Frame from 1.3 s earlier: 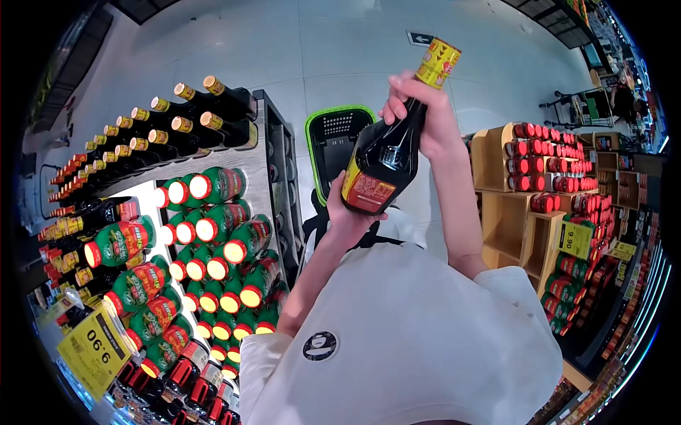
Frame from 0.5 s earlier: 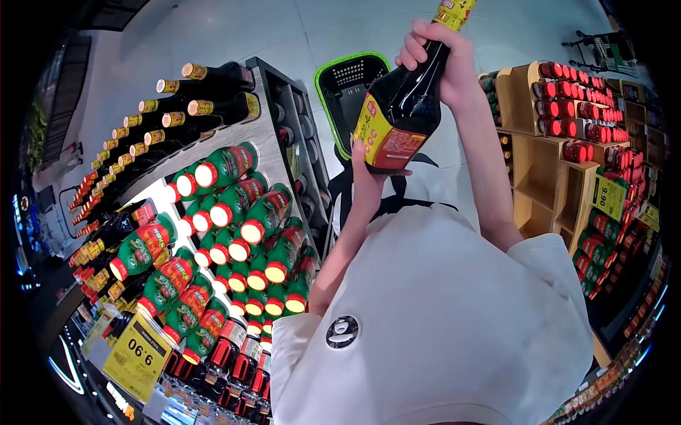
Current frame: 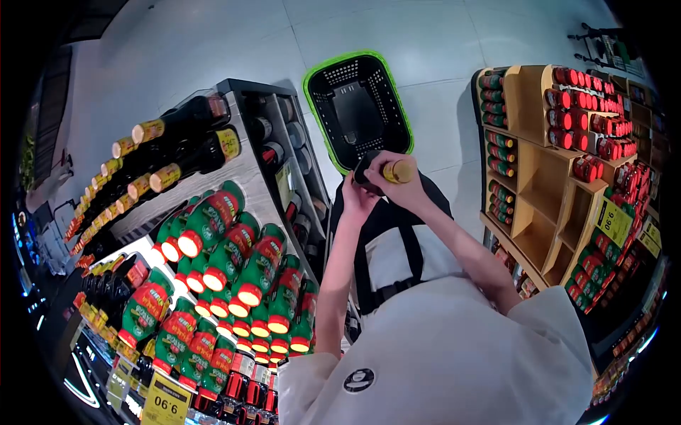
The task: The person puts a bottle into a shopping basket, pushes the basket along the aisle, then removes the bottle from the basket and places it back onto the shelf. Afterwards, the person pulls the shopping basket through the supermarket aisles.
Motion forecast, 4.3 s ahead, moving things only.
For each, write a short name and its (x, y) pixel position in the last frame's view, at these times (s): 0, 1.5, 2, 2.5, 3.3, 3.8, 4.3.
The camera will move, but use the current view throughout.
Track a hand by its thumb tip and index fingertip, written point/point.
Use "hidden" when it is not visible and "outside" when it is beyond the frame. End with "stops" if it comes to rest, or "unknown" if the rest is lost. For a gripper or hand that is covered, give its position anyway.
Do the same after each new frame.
dark soy sauce bottle with yellow cap: (377, 172) (347, 100) (357, 98) stops
black shopping basket with green rim and handle: (358, 112) (358, 112) (357, 114) (368, 99) (409, 105) (413, 71) (393, 27)
left hand: (352, 172)/(370, 167) (331, 130)/(317, 125) (332, 132)/(321, 127) (333, 133)/(327, 132) (354, 178)/(347, 176) (370, 182)/(363, 178) (400, 156)/(394, 152)
right hand: (369, 174)/(377, 175) (342, 104)/(345, 102) (367, 126)/(367, 121) (411, 139)/(407, 137) (431, 144)/(437, 141) (421, 118)/(424, 113) (465, 105)/(461, 87)

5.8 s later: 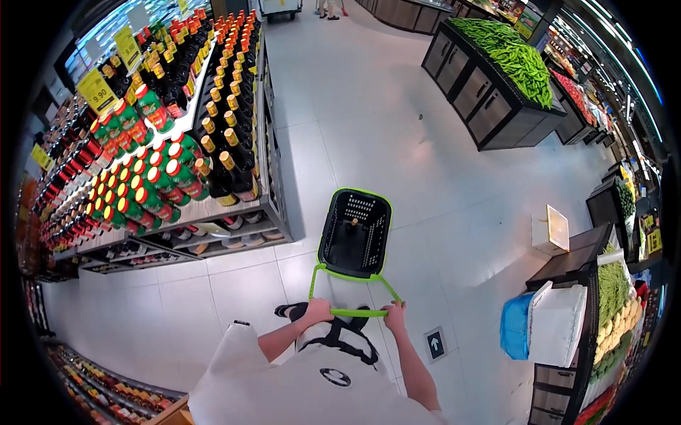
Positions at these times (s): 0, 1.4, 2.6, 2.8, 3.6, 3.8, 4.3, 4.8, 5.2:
black shopping basket with green rim and handle: (354, 234) (367, 148) (356, 94) (351, 90) (344, 77) (347, 74) (348, 70) (329, 71) (326, 95)
left hand: (330, 316)/(326, 311) (387, 217)/(379, 218) (361, 139)/(361, 133) (351, 128)/(352, 122) (342, 105)/(341, 98) (339, 99)/(336, 94) (332, 91)/(330, 88) (312, 91)/(310, 87) (305, 108)/(302, 106)
right hand: (386, 314)/(381, 311) (422, 210)/(423, 209) (402, 138)/(399, 138) (392, 119)/(389, 120) (379, 94)/(376, 95) (373, 88)/(370, 89) (365, 82)/(361, 82) (346, 77)/(345, 77) (338, 91)/(337, 90)

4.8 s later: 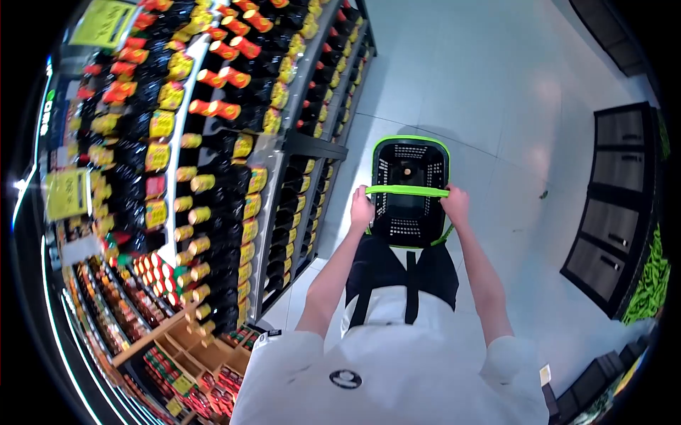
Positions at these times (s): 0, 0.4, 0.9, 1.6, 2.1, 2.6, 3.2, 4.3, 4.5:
dark soy sauce bottle with yellow cap: (406, 174) (406, 174) (406, 174) (405, 180) (415, 188) (418, 215) (410, 235) (263, 143) (255, 139)
black shopping basket with green rim and handle: (410, 191) (409, 186) (407, 197) (404, 199) (404, 201) (409, 176) stops
left hand: (366, 200)/(366, 189) (375, 162)/(373, 153) (380, 171)/(375, 163) (379, 172)/(373, 166) (379, 172)/(374, 167) (397, 198)/(394, 189) (394, 216)/(405, 219) (237, 169)/(247, 157) (237, 166)/(244, 159)
right hand: (446, 197)/(447, 190) (443, 155)/(444, 151) (437, 168)/(440, 158) (404, 185)/(404, 183) (421, 201)/(421, 201) (418, 228)/(420, 232) (419, 258)/(427, 257) (230, 175)/(243, 171) (217, 166)/(228, 161)

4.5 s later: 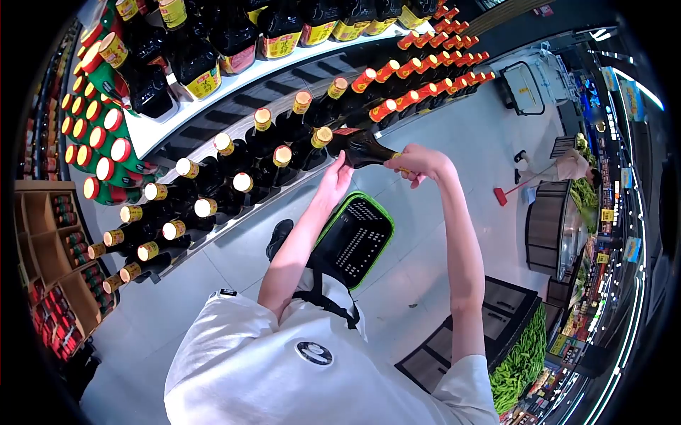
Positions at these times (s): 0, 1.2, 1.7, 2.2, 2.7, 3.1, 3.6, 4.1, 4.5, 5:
dark soy sauce bottle with yellow cap: (364, 149) (341, 134) (339, 136) (339, 136) (339, 136) (339, 136) (336, 135) (336, 135) (336, 131) (341, 136)
left hand: (341, 153)/(349, 154) (334, 150)/(339, 153) (325, 217)/(327, 217) (304, 261)/(303, 263) (382, 234)/(382, 231) (375, 135)/(385, 115) (357, 131)/(369, 116) (363, 132)/(370, 116) (355, 138)/(354, 116) (329, 145)/(342, 132)
right hand: (388, 165)/(401, 174) (353, 117)/(358, 129) (358, 328)/(356, 329) (350, 337)/(345, 336) (376, 321)/(371, 320) (407, 247)/(402, 244) (347, 167)/(361, 155) (344, 136)/(360, 128) (351, 130)/(358, 123) (350, 133)/(359, 126)

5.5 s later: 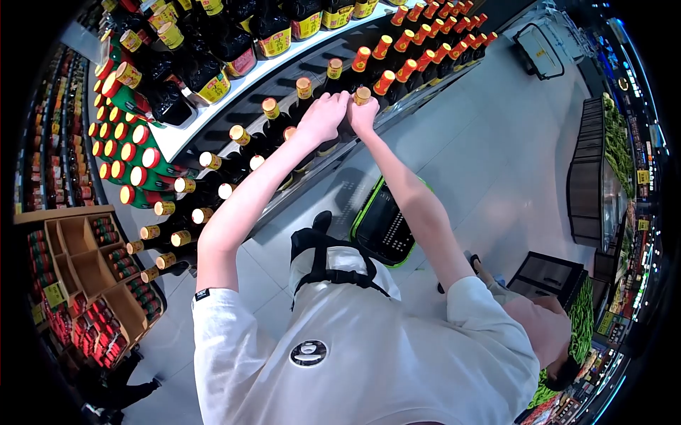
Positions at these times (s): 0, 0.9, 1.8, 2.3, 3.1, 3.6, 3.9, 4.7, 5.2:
dark soy sauce bottle with yellow cap: (354, 112) (390, 112) (420, 225) (415, 233) (374, 118) (362, 106) (358, 106) (352, 117) (350, 119)
left hand: (333, 122)/(344, 101) (334, 123)/(344, 102) (365, 207)/(391, 219) (382, 272)/(361, 236) (381, 148)/(344, 121) (360, 137)/(356, 143) (352, 133)/(353, 136) (349, 143)/(350, 138) (348, 160)/(349, 150)
right hand: (350, 97)/(354, 101) (410, 86)/(412, 96) (476, 239)/(475, 239) (490, 202)/(488, 214) (367, 90)/(379, 99) (346, 79)/(354, 84) (337, 83)/(346, 88) (339, 100)/(347, 102) (340, 104)/(347, 100)

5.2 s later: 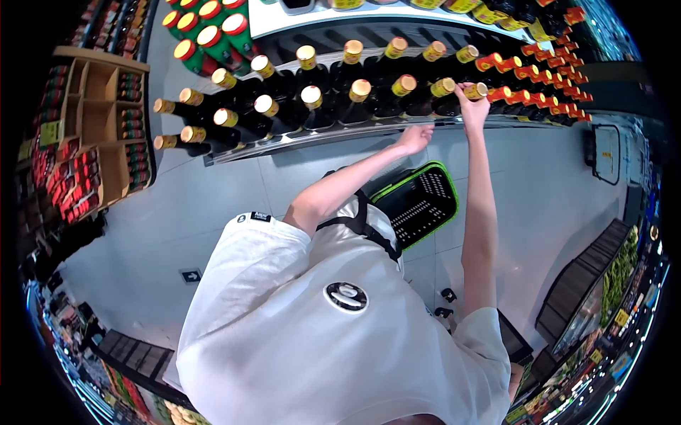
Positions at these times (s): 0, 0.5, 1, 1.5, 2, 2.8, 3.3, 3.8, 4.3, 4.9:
black shopping basket with green rim and handle: (415, 205) (415, 205) (415, 205) (415, 205) (415, 205) (415, 205) (416, 205) (414, 204) (414, 207) (449, 229)
left hand: (427, 137)/(431, 129) (259, 197)/(265, 197) (181, 143)/(189, 136) (181, 143)/(189, 135) (197, 174)/(206, 172) (396, 193)/(394, 191) (409, 195)/(406, 187) (409, 191)/(405, 178) (411, 192)/(408, 186) (436, 224)/(437, 222)
right hand: (456, 87)/(463, 88) (453, 120)/(472, 112) (464, 134)/(475, 127) (464, 177)/(469, 171) (426, 240)/(427, 236) (379, 284)/(376, 283) (405, 251)/(407, 252) (406, 248)/(409, 250) (407, 247)/(406, 251) (429, 278)/(437, 283)

